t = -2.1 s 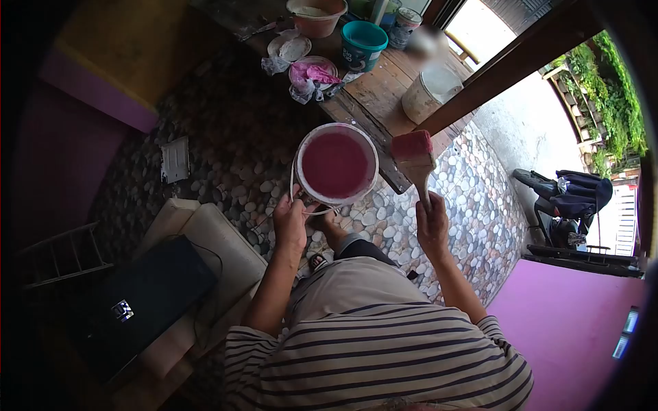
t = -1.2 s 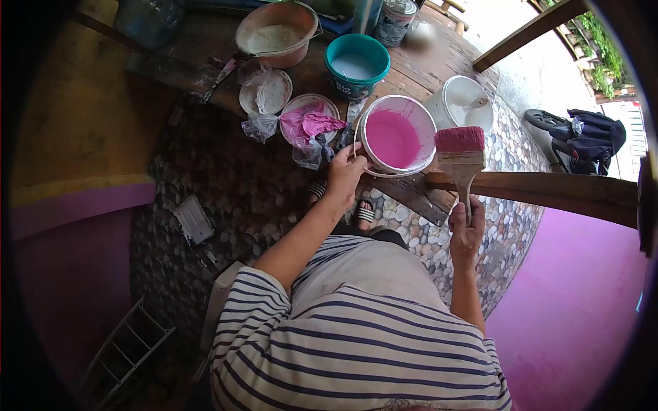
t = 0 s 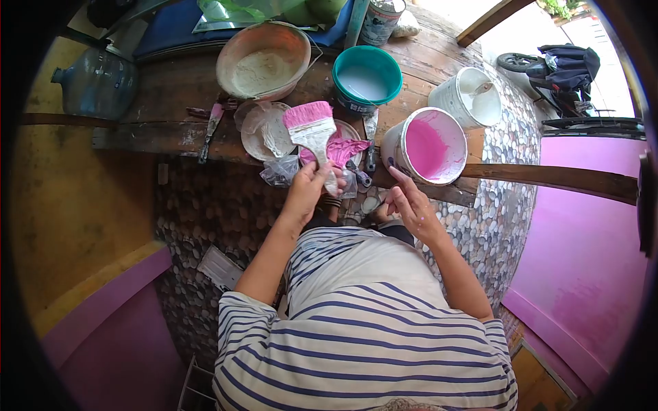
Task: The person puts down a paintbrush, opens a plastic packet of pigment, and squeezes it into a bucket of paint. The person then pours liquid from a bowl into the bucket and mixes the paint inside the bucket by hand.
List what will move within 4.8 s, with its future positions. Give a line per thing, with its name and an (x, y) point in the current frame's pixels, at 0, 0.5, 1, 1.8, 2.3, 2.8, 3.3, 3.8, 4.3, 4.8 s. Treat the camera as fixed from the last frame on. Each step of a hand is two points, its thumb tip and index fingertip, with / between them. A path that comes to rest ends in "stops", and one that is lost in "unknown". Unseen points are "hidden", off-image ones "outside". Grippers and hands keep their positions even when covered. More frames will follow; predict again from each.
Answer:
plastic packet of pink pigment: (345, 151) (345, 151) (345, 151) (345, 151) (357, 148) (357, 148) (356, 150) (410, 144) (458, 158) (468, 153)
left hand: (329, 165)/(335, 164) (305, 158)/(312, 160) (299, 161)/(308, 163) (335, 148)/(330, 143) (353, 148)/(349, 141) (350, 147)/(347, 143) (348, 143)/(343, 143) (405, 132)/(405, 130) (438, 131)/(436, 130) (438, 160)/(437, 162)
right hand: (394, 192)/(392, 168) (394, 202)/(391, 194) (399, 207)/(398, 202) (405, 212)/(405, 209) (409, 217)/(407, 214) (410, 214)/(409, 209) (401, 211)/(398, 199) (409, 174)/(425, 153) (478, 192)/(485, 189) (482, 183)/(491, 176)

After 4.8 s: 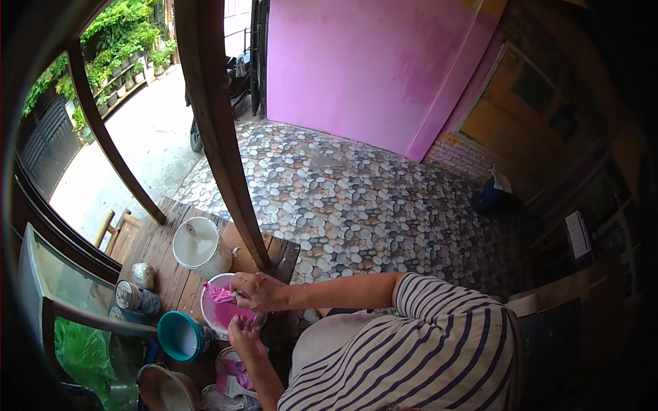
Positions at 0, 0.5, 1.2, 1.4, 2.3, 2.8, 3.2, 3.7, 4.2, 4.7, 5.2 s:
plastic packet of pink pigment: (223, 297) (222, 291) (234, 299) (235, 304) (236, 296) (236, 304) (234, 302) (225, 307) (211, 307) stops
left hand: (232, 318)/(236, 315) (241, 316)/(251, 309) (248, 323)/(248, 324) (253, 324)/(253, 323) (243, 318)/(251, 308) (251, 315)/(252, 310) (238, 320)/(238, 315) (211, 322)/(211, 317) (208, 322)/(201, 315) (196, 318)/(197, 317) (199, 320)/(201, 320)
right hand: (239, 299)/(235, 287) (231, 296)/(230, 287) (235, 286)/(233, 281) (232, 285)/(230, 280) (232, 279)/(227, 280) (228, 292)/(224, 289) (233, 283)/(226, 282) (232, 289)/(229, 285) (215, 291)/(220, 289) (218, 284)/(222, 283) (221, 284)/(221, 281)

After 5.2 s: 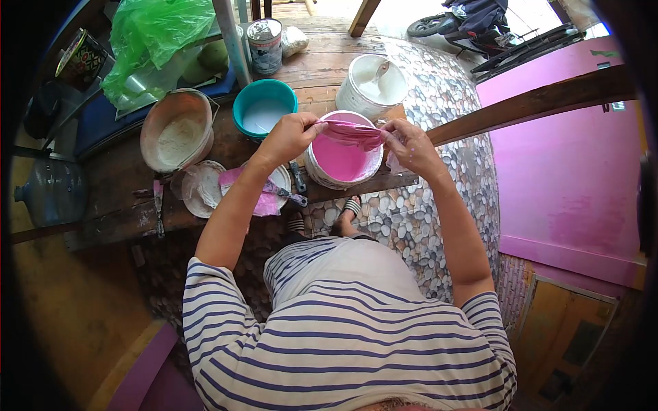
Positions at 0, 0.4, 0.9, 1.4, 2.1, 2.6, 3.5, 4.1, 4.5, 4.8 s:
plastic packet of pink pigment: (355, 135) (355, 135) (362, 141) (358, 148) (362, 138) (358, 149) stops
left hand: (325, 126)/(321, 127) (331, 122)/(329, 122) (352, 132)/(350, 128) (359, 131)/(353, 127) (348, 135)/(380, 143) (364, 142)/(379, 144) (373, 152)/(376, 154) (382, 159)/(381, 154) (384, 158)/(378, 155) (384, 156)/(374, 156)
right hand: (384, 134)/(385, 132) (384, 136)/(376, 131) (372, 137)/(369, 134) (360, 142)/(360, 135) (373, 133)/(371, 131) (377, 156)/(375, 149) (354, 147)/(374, 146) (349, 161)/(352, 152) (356, 159)/(357, 158) (356, 155)/(357, 157)

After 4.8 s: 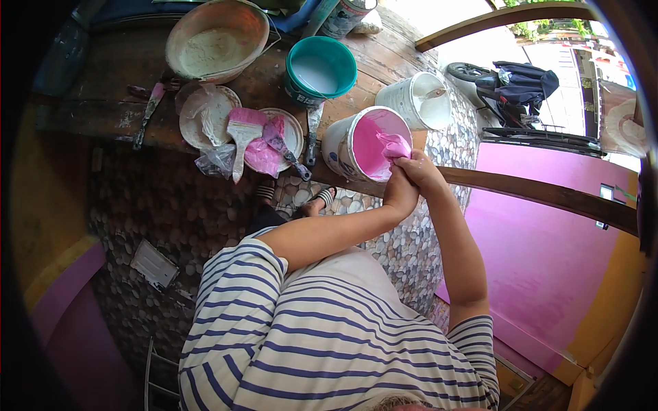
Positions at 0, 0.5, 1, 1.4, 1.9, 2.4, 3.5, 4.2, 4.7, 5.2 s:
left hand: (417, 172)/(403, 166) (410, 168)/(402, 166) (405, 167)/(397, 166) (410, 180)/(403, 172) (411, 179)/(402, 168) (414, 167)/(404, 169) (414, 175)/(407, 175) (416, 176)/(409, 173) (415, 178)/(409, 172) (413, 175)/(414, 175)
right hand: (392, 159)/(389, 160) (399, 156)/(394, 157) (402, 156)/(397, 156) (401, 150)/(396, 151) (395, 150)/(392, 150) (399, 149)/(393, 148) (402, 137)/(399, 150) stops

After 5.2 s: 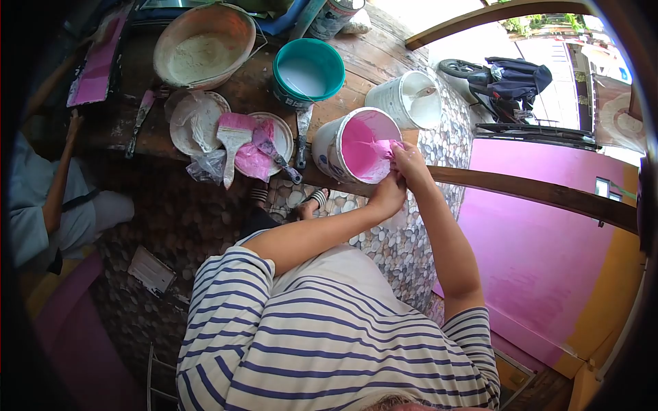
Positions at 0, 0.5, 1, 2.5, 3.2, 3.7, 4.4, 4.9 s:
plastic packet of pink pigment: (386, 150) (389, 149) (391, 151) (391, 142) stops
left hand: (404, 176)/(404, 176) (404, 178)/(399, 173) (403, 182)/(398, 183) (411, 188)/(410, 189) (414, 178)/(410, 174) stops
right hand: (393, 142)/(388, 149) (379, 155)/(387, 144) (383, 152)/(385, 154) (392, 142)/(396, 144) (386, 139)/(393, 139) (392, 140)/(395, 141) (387, 143)/(394, 140) (388, 144)/(392, 142)

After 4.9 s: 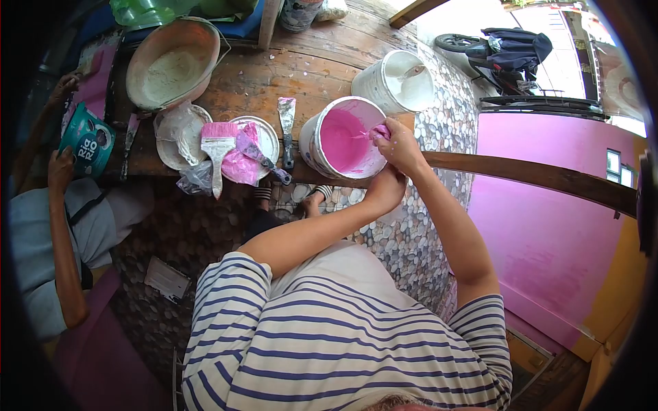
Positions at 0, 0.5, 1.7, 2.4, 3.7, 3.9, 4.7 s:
plastic packet of pink pigment: (379, 133) (381, 134) (370, 145) (380, 145) (377, 156) (376, 156) (379, 140)
left hand: (402, 171)/(399, 165) (404, 170)/(405, 174) (389, 154)/(380, 153) (362, 146)/(374, 156) (378, 149)/(392, 153) (377, 155)/(387, 155) (385, 157)/(378, 153)
right hand: (373, 134)/(378, 131) (373, 130)/(375, 134) (387, 151)/(384, 151) (402, 132)/(402, 130) (392, 169)/(386, 161) (396, 165)/(390, 162) (378, 146)/(374, 163)

